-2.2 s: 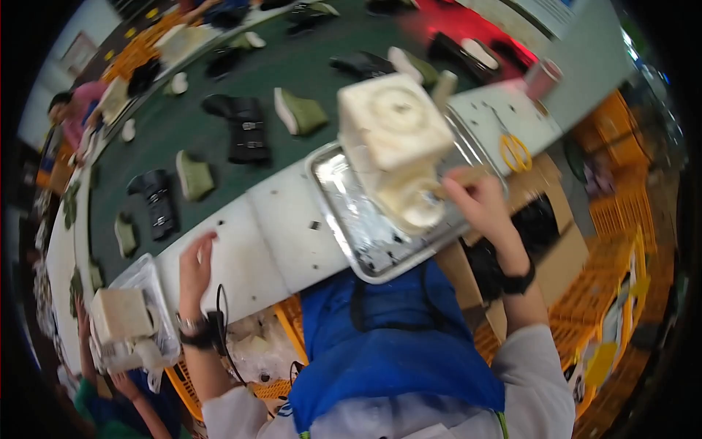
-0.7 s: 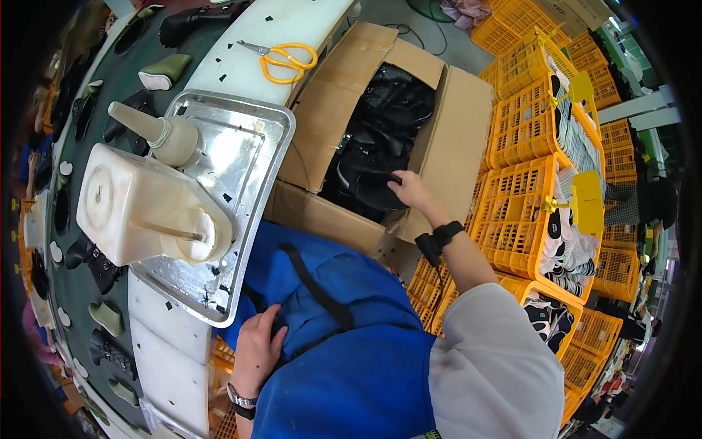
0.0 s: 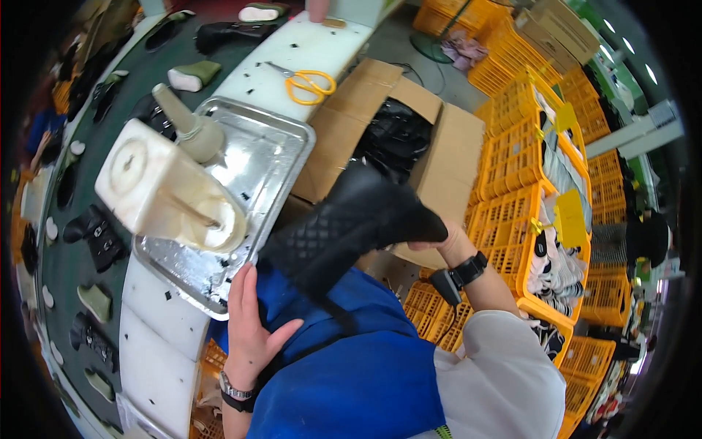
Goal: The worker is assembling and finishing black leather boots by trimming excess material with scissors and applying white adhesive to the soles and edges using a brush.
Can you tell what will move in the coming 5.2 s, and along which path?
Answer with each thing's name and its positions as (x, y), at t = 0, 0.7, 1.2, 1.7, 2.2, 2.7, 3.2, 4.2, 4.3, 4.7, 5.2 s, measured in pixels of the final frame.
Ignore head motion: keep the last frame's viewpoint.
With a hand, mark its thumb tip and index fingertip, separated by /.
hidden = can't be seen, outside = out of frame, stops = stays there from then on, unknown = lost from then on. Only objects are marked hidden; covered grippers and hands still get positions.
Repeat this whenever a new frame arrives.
yellow-handled scissors: (301, 81) (296, 84) (397, 195) (388, 295) (386, 298) (386, 299) (384, 300) (379, 153) (353, 110) (291, 86) (295, 89)
black quilted boot upper: (346, 228) (284, 306) (271, 308) (282, 317) (283, 317) (282, 319) (283, 319) (203, 330) (142, 340) (136, 366) (140, 360)
left hand: (290, 318)/(255, 270) (255, 347)/(244, 333) (238, 348)/(230, 332) (246, 352)/(240, 336) (248, 351)/(242, 337) (247, 352)/(241, 339) (247, 352)/(242, 338) (184, 390)/(171, 372) (155, 406)/(140, 392) (167, 406)/(150, 398) (171, 388)/(150, 375)
right hand: (403, 218)/(393, 215) (312, 93)/(303, 77) (387, 223)/(375, 189) (383, 315)/(364, 292) (381, 319)/(366, 299) (381, 320)/(362, 296) (379, 319)/(361, 300) (387, 164)/(377, 138) (362, 122)/(356, 97) (305, 98)/(295, 80) (373, 225)/(375, 208)

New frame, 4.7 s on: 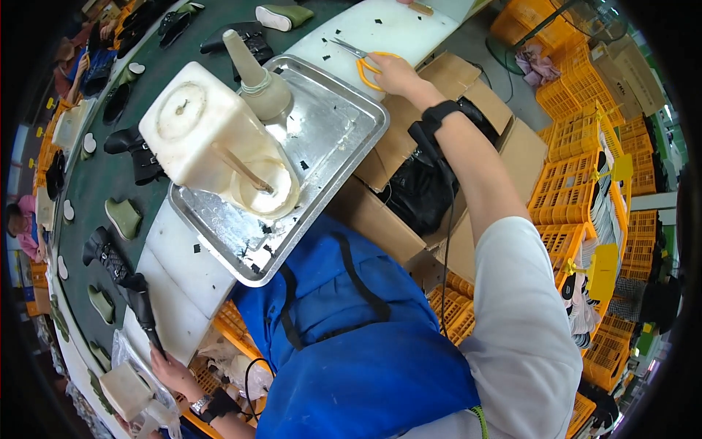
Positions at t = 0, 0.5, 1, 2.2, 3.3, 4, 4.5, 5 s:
yellow-handled scissors: (366, 60) (371, 64) (371, 64) (389, 64) (396, 300) (387, 314) stops
black quilted boot upper: hidden (412, 199) (480, 173) (262, 320) (287, 306) (293, 308) stops
left hand: (166, 354)/(150, 344) (175, 339)/(156, 323) (310, 297)/(318, 262) (269, 336)/(256, 309) (263, 334)/(257, 306) (269, 334)/(261, 312) stops
right hand: (379, 76)/(371, 55) (417, 219)/(423, 202) (510, 194)/(505, 186) (401, 74)/(398, 50) (399, 319)/(377, 287) (381, 332)/(370, 304) (377, 332)/(362, 303) (383, 335)/(370, 308)

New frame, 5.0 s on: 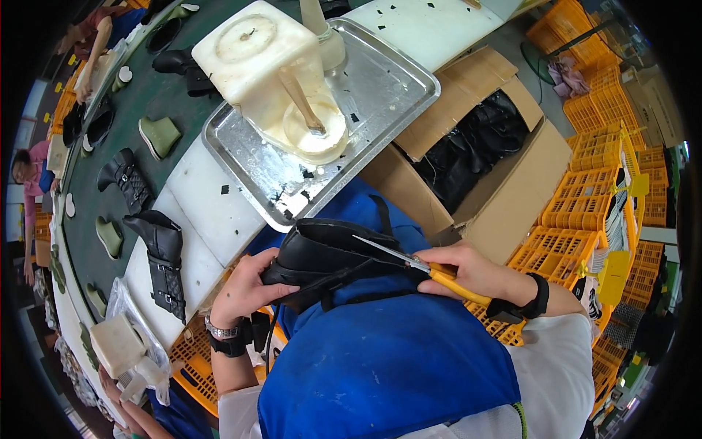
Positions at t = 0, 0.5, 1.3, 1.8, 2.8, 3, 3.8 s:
yellow-handled scissors: (429, 269) (491, 134) (414, 32) stops
black quilted boot upper: (327, 259) (259, 255) (149, 274) (137, 282) (137, 295) stops
black quilted boot upper: hidden hidden hidden (449, 180) (503, 194) (481, 205) (290, 218)
left hand: (299, 288)/(291, 266) (237, 300)/(223, 272) (181, 285)/(149, 284) (164, 290)/(137, 299) (411, 244)/(444, 189) (409, 251)/(441, 198) (272, 251)/(263, 226)
right hand: (421, 294)/(411, 264) (493, 141)/(494, 120) (457, 49)/(458, 38) (455, 165)/(459, 159) (546, 194)/(539, 193) (527, 199)/(517, 198) (424, 51)/(421, 33)

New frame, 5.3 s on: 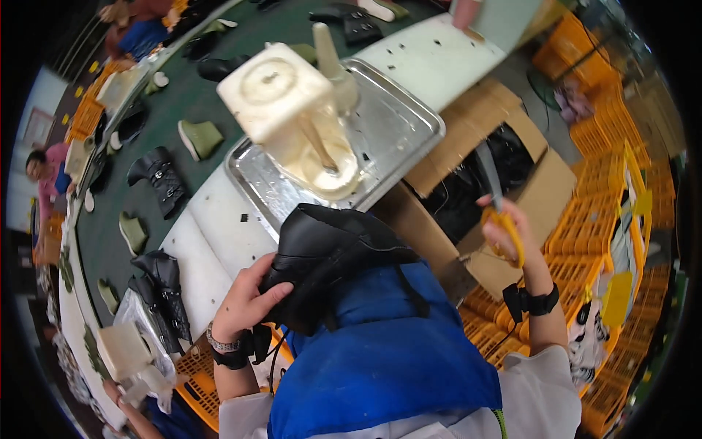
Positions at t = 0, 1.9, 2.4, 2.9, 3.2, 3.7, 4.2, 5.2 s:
yellow-handled scissors: (499, 211) (434, 308) (434, 307) (434, 308) (434, 304) (450, 296) (442, 304) (465, 71)
black quilted boot upper: (326, 260) (343, 280) (342, 280) (340, 280) (340, 279) (342, 278) (343, 283) (220, 284)
left hand: (292, 288)/(289, 259) (309, 307)/(307, 276) (308, 309)/(305, 278) (307, 309)/(304, 278) (307, 308)/(304, 277) (306, 308)/(303, 277) (309, 313)/(307, 281) (225, 333)/(205, 311)
right hand: (484, 230)/(481, 199) (427, 324)/(417, 294) (426, 323)/(425, 299) (423, 326)/(422, 306) (426, 321)/(420, 298) (442, 314)/(433, 288) (433, 325)/(422, 303) (465, 77)/(465, 58)

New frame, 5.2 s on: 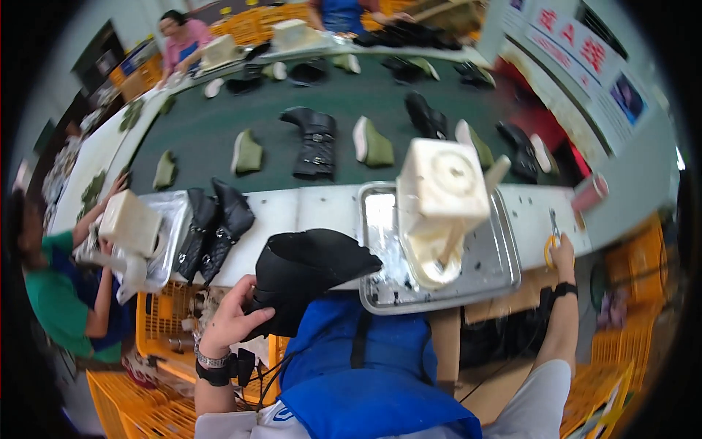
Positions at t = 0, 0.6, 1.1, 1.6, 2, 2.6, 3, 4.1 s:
wooden glue brush: (449, 247) (449, 247) (449, 247) (449, 247) (449, 247) (459, 244) (474, 255) (471, 252)
black quilted boot upper: (304, 274) (318, 234) (329, 268) (316, 243) (324, 247) (310, 249) (331, 274) (354, 295)
left hand: (274, 312)/(270, 282) (296, 287)/(283, 266) (309, 328)/(289, 290) (286, 304)/(301, 263) (317, 306)/(320, 249) (290, 302)/(306, 259) (281, 313)/(323, 280) (307, 332)/(359, 295)
right hand: (553, 247)/(563, 232) (535, 244)/(533, 237) (305, 325)/(318, 313) (308, 325)/(323, 316) (403, 301)/(409, 278) (450, 243)/(460, 247) (468, 251)/(470, 251) (450, 259)/(449, 255)

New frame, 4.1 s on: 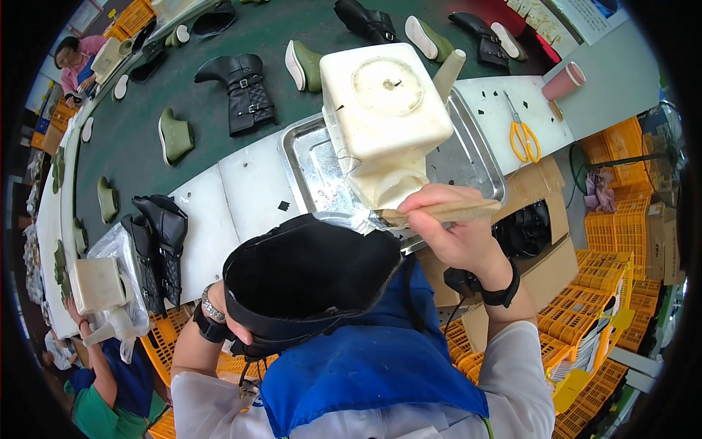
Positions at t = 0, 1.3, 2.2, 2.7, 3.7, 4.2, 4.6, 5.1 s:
wooden glue brush: (437, 212) (401, 194) (365, 241) (380, 201) (321, 216) (376, 221) (367, 217) (401, 216)
black quilted boot upper: (305, 283) (294, 224) (269, 207) (281, 223) (287, 314) (288, 314) (292, 316) (267, 296)
left hand: (270, 347)/(311, 279) (294, 277)/(275, 220) (279, 250)/(282, 221) (289, 268)/(274, 226) (245, 322)/(298, 268) (231, 307)/(301, 260) (226, 298)/(305, 257) (188, 314)/(268, 286)
right hand: (408, 216)/(406, 211) (380, 190)/(378, 190) (343, 251)/(346, 247) (362, 195)/(361, 192) (299, 230)/(294, 225) (359, 224)/(353, 227) (348, 224)/(349, 222) (385, 213)/(382, 223)

